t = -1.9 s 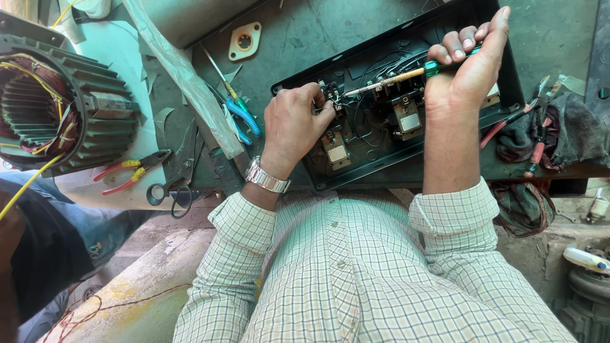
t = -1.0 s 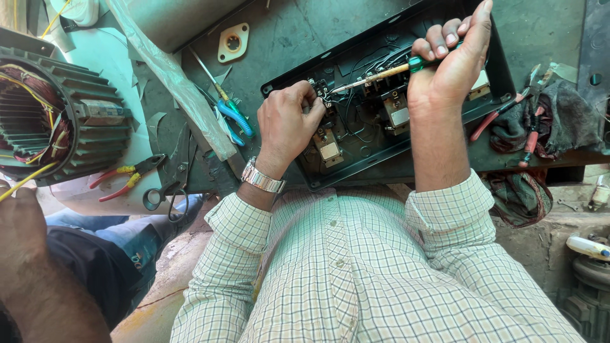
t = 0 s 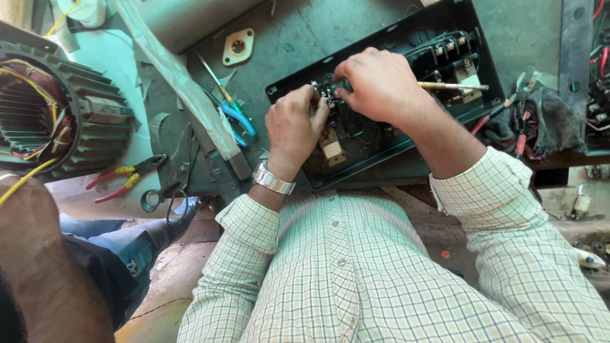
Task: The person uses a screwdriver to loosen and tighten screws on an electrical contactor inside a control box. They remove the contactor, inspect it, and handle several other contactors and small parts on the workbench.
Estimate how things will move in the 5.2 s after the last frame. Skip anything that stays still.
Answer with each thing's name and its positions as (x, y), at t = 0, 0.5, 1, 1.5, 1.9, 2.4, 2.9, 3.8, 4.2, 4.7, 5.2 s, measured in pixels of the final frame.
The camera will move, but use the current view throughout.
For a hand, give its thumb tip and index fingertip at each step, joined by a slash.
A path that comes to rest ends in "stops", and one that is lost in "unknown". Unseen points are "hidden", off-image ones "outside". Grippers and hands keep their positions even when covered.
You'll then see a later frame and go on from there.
green-handled screwdriver: (419, 85) (412, 89) (410, 91) (411, 92) (412, 93) (414, 92) (413, 91) (411, 86) (414, 86) (367, 93) (347, 90)
left hand: (327, 99)/(314, 104) (301, 101)/(296, 94) (305, 113)/(299, 109) (307, 109)/(299, 107) (317, 109)/(307, 106) (324, 105)/(318, 94) (315, 105)/(312, 100) (317, 110)/(324, 104) (316, 115)/(325, 107) (318, 111)/(317, 85) (319, 111)/(328, 88)
right hand: (338, 94)/(339, 83) (333, 94)/(340, 88) (335, 98)/(342, 89) (335, 98)/(343, 90) (336, 98)/(342, 88) (339, 99)/(346, 88) (340, 98)/(346, 87) (343, 104)/(343, 89) (343, 104)/(339, 89) (400, 62)/(390, 46) (384, 51)/(374, 41)

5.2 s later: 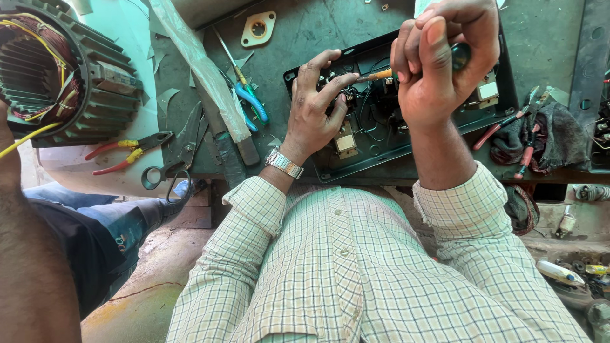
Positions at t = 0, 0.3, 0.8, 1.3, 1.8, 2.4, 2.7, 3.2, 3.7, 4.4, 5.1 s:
green-handled screwdriver: (391, 72) (388, 71) (402, 68) (390, 70) (387, 71) (381, 83) (384, 86) (389, 89) (385, 91) (381, 90) (388, 75)
left hand: (342, 99)/(356, 76) (342, 99)/(352, 75) (343, 97)/(353, 75) (351, 106)/(356, 90) (363, 89)/(357, 29) (357, 81)/(360, 66) (357, 84)/(364, 69) (361, 89)/(384, 49) (358, 88)/(380, 49) (334, 90)/(363, 68) (330, 103)/(359, 73)
right hand: (438, 34)/(426, 24) (437, 34)/(429, 23) (448, 49)/(425, 30) (423, 66)/(389, 49) (403, 52)/(373, 45) (398, 71)/(372, 68) (385, 93)/(364, 81) (378, 88)/(384, 46) (388, 71)/(387, 49) (385, 79)/(378, 60) (402, 66)/(401, 47)

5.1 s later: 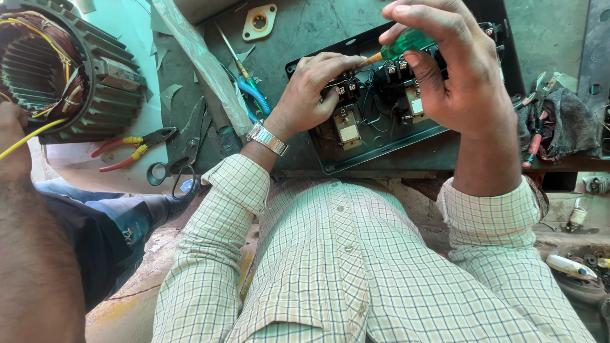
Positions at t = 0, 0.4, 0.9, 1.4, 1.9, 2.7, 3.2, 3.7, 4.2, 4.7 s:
green-handled screwdriver: (391, 50) (382, 54) (382, 38) (386, 33) (344, 10) (341, 25) (370, 32) (377, 85) (432, 106) (570, 79)
black control box with three contactors: (401, 84) (401, 84) (402, 80) (396, 80) (392, 68) (392, 75) (393, 73) (403, 82) (406, 87) (404, 89)
left hand: (332, 92)/(361, 59) (333, 91)/(361, 61) (313, 77)/(324, 45) (297, 114)/(276, 62) (293, 102)/(281, 54) (294, 109)/(291, 63) (295, 108)/(292, 63) (298, 112)/(291, 66) (301, 119)/(298, 73) (304, 120)/(300, 75)
right hand: (404, 43)/(403, 19) (396, 56)/(375, 37) (406, 24)/outside (384, 39)/(407, 46) outside/(389, 13) outside/(397, 25) outside/(425, 8) (355, 85)/(363, 67) (365, 84)/(369, 79) outside

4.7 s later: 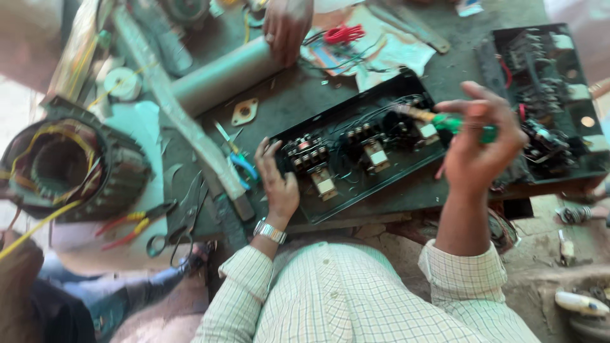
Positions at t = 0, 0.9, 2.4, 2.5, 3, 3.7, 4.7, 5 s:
green-handled screwdriver: (440, 120) (420, 114) hidden hidden hidden hidden hidden hidden
black control box with three contactors: (360, 145) (353, 146) (377, 135) (377, 134) (375, 132) (370, 132) (374, 133) (374, 136)
left hand: (286, 176)/(279, 142) (287, 183)/(277, 180) (307, 161)/(301, 170) (306, 162)/(300, 171) (294, 154)/(286, 164) (283, 164)/(288, 152) (301, 183)/(302, 177) (302, 182)/(303, 177)
right hand: (475, 106)/(467, 90) (441, 124)/(435, 112) (448, 164)/(488, 144) (445, 167)/(478, 143) (458, 146)/(465, 148) (409, 148)/(410, 161) (415, 139)/(418, 158) (415, 138)/(418, 158)

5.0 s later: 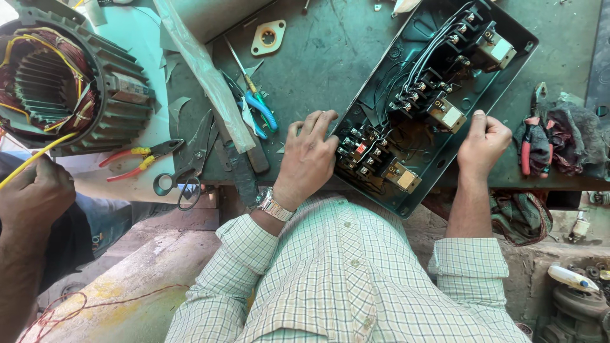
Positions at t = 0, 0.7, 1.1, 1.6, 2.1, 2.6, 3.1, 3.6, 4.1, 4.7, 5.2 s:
left hand: (329, 152)/(331, 146) (330, 152)/(331, 148) (332, 154)/(335, 148) (335, 154)/(341, 148) (335, 158)/(340, 147) (337, 156)/(339, 148) (335, 156)/(335, 137) (335, 156)/(335, 135) (332, 154)/(334, 133) (317, 126)/(322, 107) (321, 62)/(308, 54)
right hand: (482, 110)/(476, 135) (481, 111)/(476, 136) (482, 111)/(477, 137) (482, 111)/(476, 137) (485, 110)/(477, 135) (485, 110)/(478, 136) (485, 110)/(478, 136) (485, 111)/(478, 137) (484, 110)/(478, 137) (471, 115)/(464, 140) (437, 149)/(428, 166)

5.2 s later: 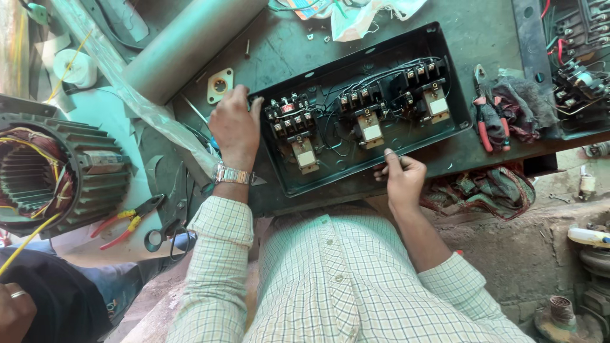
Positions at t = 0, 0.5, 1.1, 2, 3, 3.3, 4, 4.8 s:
black control box with three contactors: (360, 110) (366, 105) (365, 109) (389, 98) (371, 113) (353, 123) (328, 124) (329, 122)
left hand: (260, 101)/(246, 97) (278, 144)/(253, 111) (280, 153)/(257, 120) (305, 137)/(287, 109) (285, 140)/(269, 109) (254, 140)/(244, 118) (274, 162)/(248, 134) (283, 168)/(277, 142)
right hand: (389, 150)/(385, 168) (393, 147)/(384, 166) (395, 150)/(389, 166) (485, 67)/(484, 47) (469, 111)/(470, 73) (438, 142)/(449, 103) (403, 158)/(428, 119) (462, 155)/(469, 129)

